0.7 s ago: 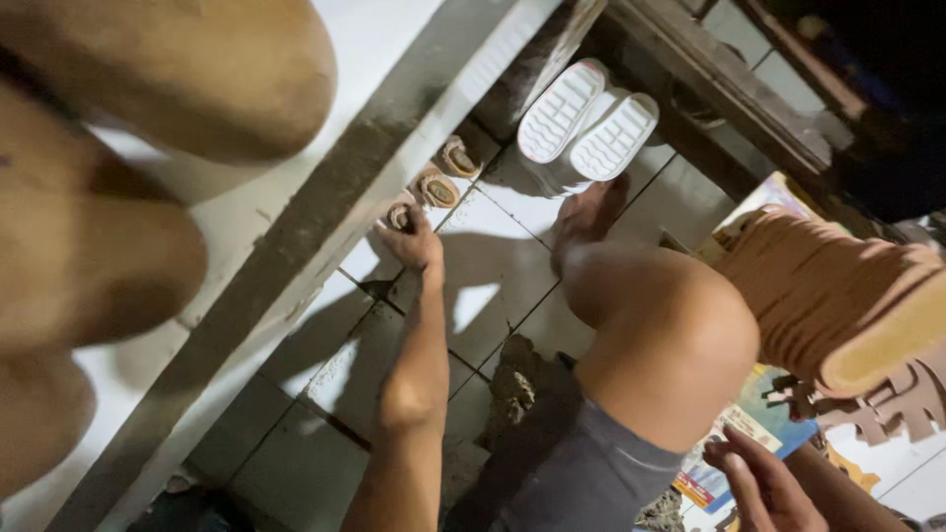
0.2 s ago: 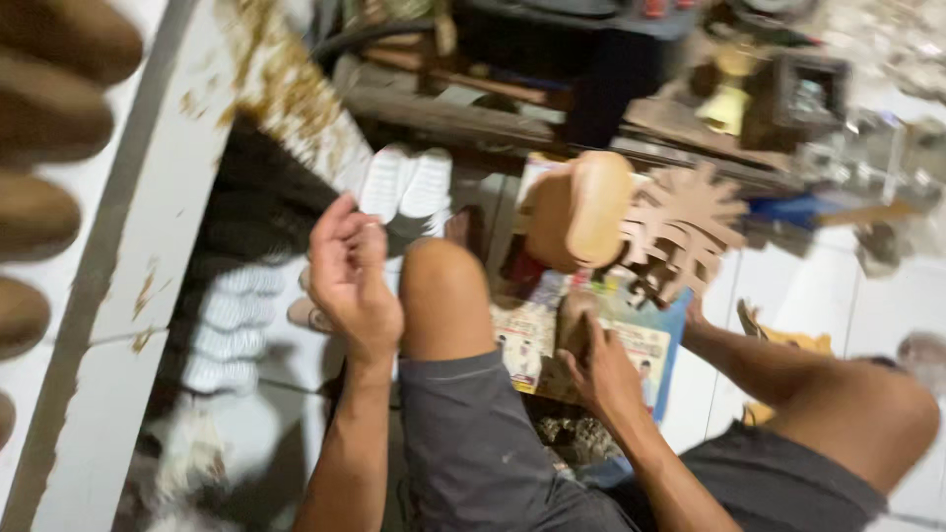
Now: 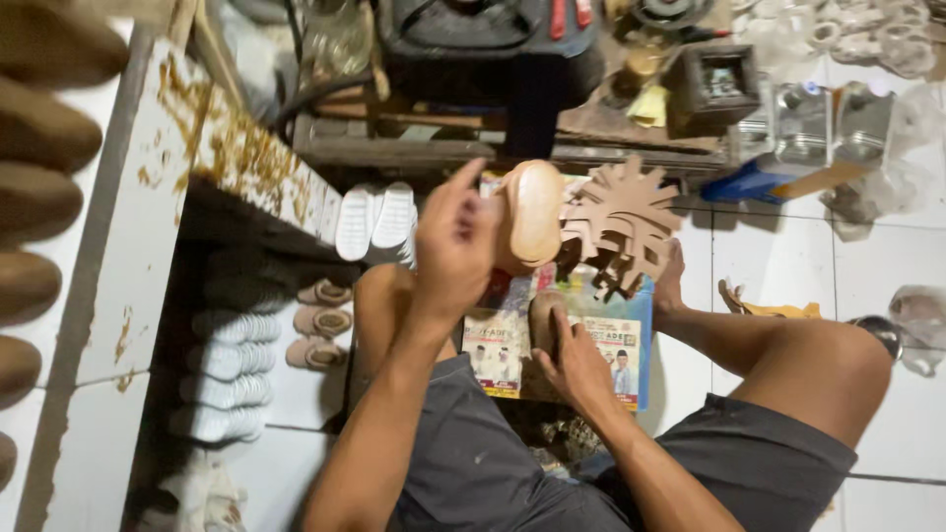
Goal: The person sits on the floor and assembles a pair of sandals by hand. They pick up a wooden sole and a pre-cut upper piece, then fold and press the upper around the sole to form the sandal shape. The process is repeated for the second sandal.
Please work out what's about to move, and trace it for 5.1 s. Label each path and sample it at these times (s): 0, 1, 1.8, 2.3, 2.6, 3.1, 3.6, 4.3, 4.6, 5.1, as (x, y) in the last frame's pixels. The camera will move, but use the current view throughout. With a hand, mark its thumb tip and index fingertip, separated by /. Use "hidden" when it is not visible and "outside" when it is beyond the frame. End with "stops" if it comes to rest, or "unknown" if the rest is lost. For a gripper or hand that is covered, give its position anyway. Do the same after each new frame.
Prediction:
wooden shoe last: (547, 321) (558, 326) (651, 349) (656, 373) (648, 375) (647, 376) (619, 369) (670, 330) (663, 267) (663, 239)
tan oval insole: (535, 211) (482, 242) hidden hidden hidden hidden hidden hidden hidden hidden
tan pre-cut sandal upper: (624, 207) (624, 207) (624, 207) (624, 207) (624, 207) (624, 207) (624, 207) (616, 196) (623, 193) (660, 158)
left hand: (485, 207)/(473, 166) (468, 219)/(495, 192) (707, 442)/(633, 299) (710, 475)/(635, 311) (692, 474)/(627, 316) (695, 471)/(627, 319) (663, 441)/(609, 318) (705, 384)/(673, 282) (692, 309)/(658, 225) (680, 271)/(649, 201)
right hand: (535, 351)/(558, 303) (559, 325)/(559, 306) (637, 407)/(691, 361) (645, 430)/(694, 391) (645, 435)/(694, 395) (644, 430)/(692, 396) (628, 428)/(663, 388) (631, 217)/(618, 188) (640, 205)/(619, 179) (666, 164)/(661, 157)

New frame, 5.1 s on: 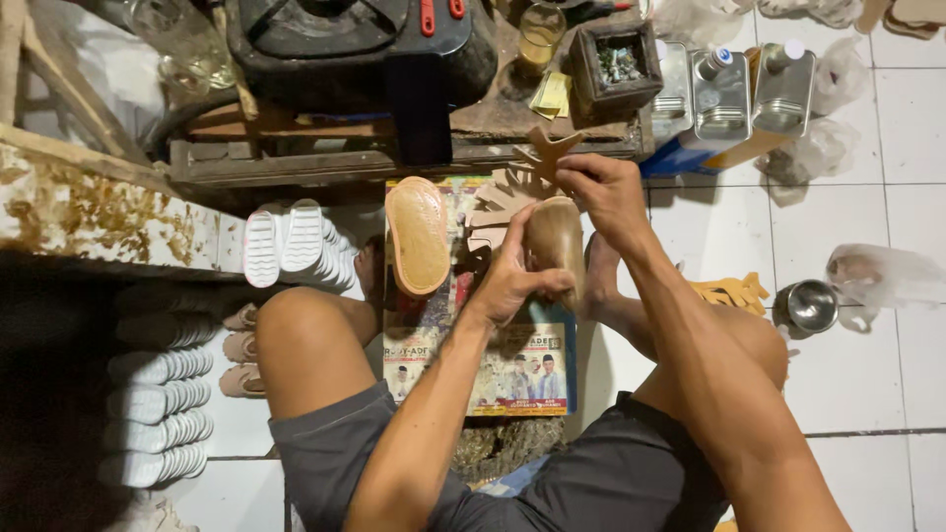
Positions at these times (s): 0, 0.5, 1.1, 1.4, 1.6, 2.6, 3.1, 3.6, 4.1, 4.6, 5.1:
wooden shoe last: (554, 245) (537, 242) (571, 391) (559, 407) (558, 413) (500, 399) (516, 530) outside outside outside outside
tan pre-cut sandal upper: (548, 157) (682, 197) (678, 443) (662, 465) (654, 473) (603, 437) outside outside outside outside outside
left hand: (567, 282)/(543, 203) (543, 263)/(509, 199) (613, 521)/(558, 345) outside/(549, 361) outside/(547, 368) (515, 437)/(479, 329) outside/(520, 446) outside outside outside outside
right hand: (552, 164)/(548, 156) (686, 209)/(675, 197) (571, 433)/(624, 407) (565, 450)/(612, 425) (564, 453)/(609, 428) (608, 422)/(663, 376) (536, 491)/(578, 437) outside outside outside outside

